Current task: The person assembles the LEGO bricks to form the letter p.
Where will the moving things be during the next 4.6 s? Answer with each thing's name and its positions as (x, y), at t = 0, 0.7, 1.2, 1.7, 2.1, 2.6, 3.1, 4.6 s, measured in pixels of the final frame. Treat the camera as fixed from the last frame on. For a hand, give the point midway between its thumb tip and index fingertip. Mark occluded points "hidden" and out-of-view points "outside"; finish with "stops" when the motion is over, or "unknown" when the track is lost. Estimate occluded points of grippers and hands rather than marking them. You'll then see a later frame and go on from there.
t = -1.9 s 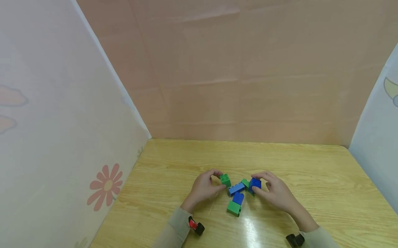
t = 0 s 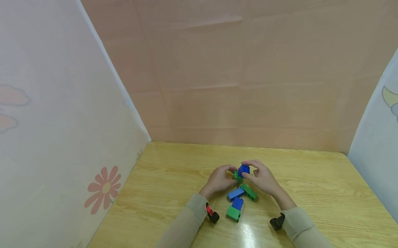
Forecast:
right hand: (246, 170) (244, 171) (244, 170) (243, 170) (241, 171) (241, 170) (241, 170) (254, 180)

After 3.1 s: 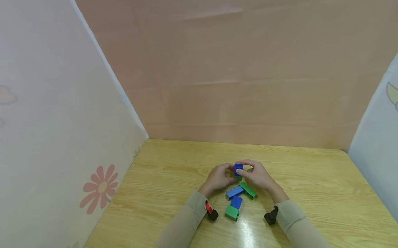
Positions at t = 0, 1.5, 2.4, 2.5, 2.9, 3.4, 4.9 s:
long flat green brick: (248, 191) (248, 191) (247, 188) (247, 189) (248, 188) (252, 180) (249, 164)
right hand: (240, 169) (252, 179) (253, 196) (253, 196) (253, 195) (257, 185) (253, 167)

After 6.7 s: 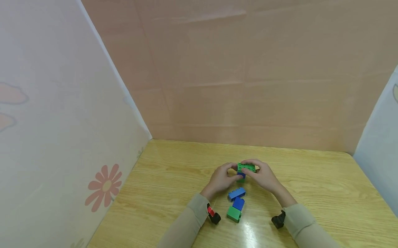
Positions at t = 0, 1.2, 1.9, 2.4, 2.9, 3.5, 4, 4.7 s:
right hand: (245, 168) (245, 168) (252, 170) (255, 180) (250, 195) (246, 204) (245, 206) (245, 210)

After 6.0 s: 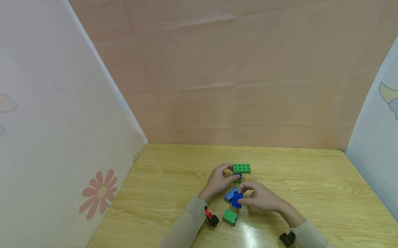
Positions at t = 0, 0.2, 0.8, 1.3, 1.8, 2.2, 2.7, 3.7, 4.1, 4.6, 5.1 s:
dark blue square brick: (237, 200) (237, 196) (237, 183) (238, 176) (240, 169) (240, 165) stops
right hand: (242, 201) (242, 197) (242, 184) (243, 176) (245, 169) (246, 164) (246, 162) (243, 161) stops

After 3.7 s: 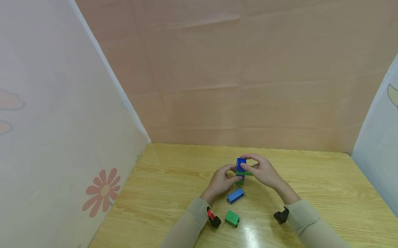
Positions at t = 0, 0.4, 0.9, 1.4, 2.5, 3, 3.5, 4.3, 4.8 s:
right hand: (245, 163) (244, 164) (243, 164) (244, 164) (247, 164) (245, 177) (239, 194) (236, 216) (235, 222)

